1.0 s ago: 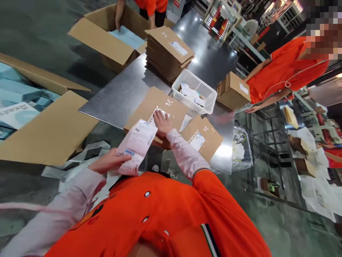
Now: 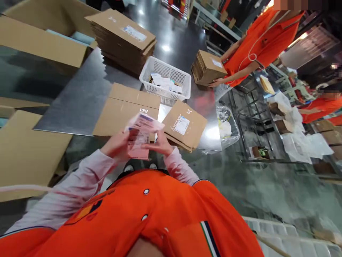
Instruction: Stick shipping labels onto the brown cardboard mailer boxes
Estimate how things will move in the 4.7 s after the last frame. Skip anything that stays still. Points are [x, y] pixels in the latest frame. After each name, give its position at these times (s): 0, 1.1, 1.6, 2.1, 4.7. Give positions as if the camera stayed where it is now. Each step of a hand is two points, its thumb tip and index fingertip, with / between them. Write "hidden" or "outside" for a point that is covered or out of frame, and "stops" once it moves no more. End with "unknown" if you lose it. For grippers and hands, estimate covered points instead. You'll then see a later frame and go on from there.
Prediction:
strip of shipping labels: [142, 134] [116, 160] [126, 144] [138, 126] [127, 147]
flat brown cardboard mailer: [127, 111] [127, 111] [137, 114] [182, 124] [201, 125]
left hand: [140, 130]/[137, 134] [112, 172]/[112, 170] unknown
right hand: [146, 141]/[150, 126] [122, 118]/[124, 105] [145, 126]/[157, 123] [161, 139]/[166, 129] [128, 136]/[129, 133]

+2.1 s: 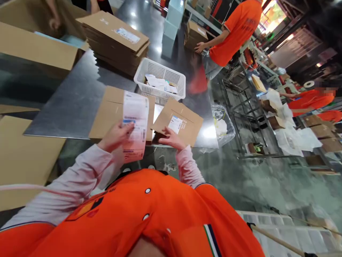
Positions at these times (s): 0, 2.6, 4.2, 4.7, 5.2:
strip of shipping labels: [135, 126] [124, 148] [108, 115] [139, 138] [125, 153]
flat brown cardboard mailer: [178, 124] [198, 124] stops
flat brown cardboard mailer: hidden [120, 115] [144, 106] [177, 125] [177, 125]
left hand: [138, 123]/[133, 127] [128, 133]/[128, 131] [107, 111]/[106, 115] [137, 144]/[138, 139] [124, 132]/[122, 140]
right hand: [158, 138]/[163, 129] [125, 136]/[126, 134] [165, 120]/[170, 116] [139, 133]/[139, 131] [123, 135]/[124, 134]

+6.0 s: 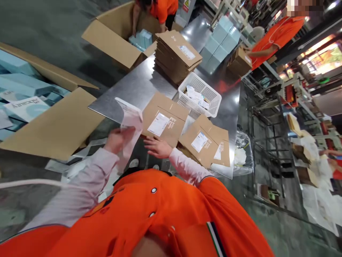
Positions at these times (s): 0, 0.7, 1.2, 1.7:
strip of shipping labels: [130, 128] [164, 108] [156, 153] [154, 148]
flat brown cardboard mailer: [163, 121] [204, 117] [205, 139] [205, 139]
left hand: [136, 128]/[133, 133] [168, 114]/[164, 111] [167, 142]/[164, 139] [160, 137]/[154, 141]
right hand: [150, 145]/[148, 139] [209, 136]/[215, 133] [161, 143]/[161, 139] [158, 137]/[159, 138]

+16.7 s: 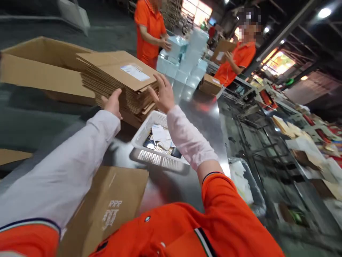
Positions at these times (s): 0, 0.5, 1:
right hand: [152, 91]/[153, 86] outside outside

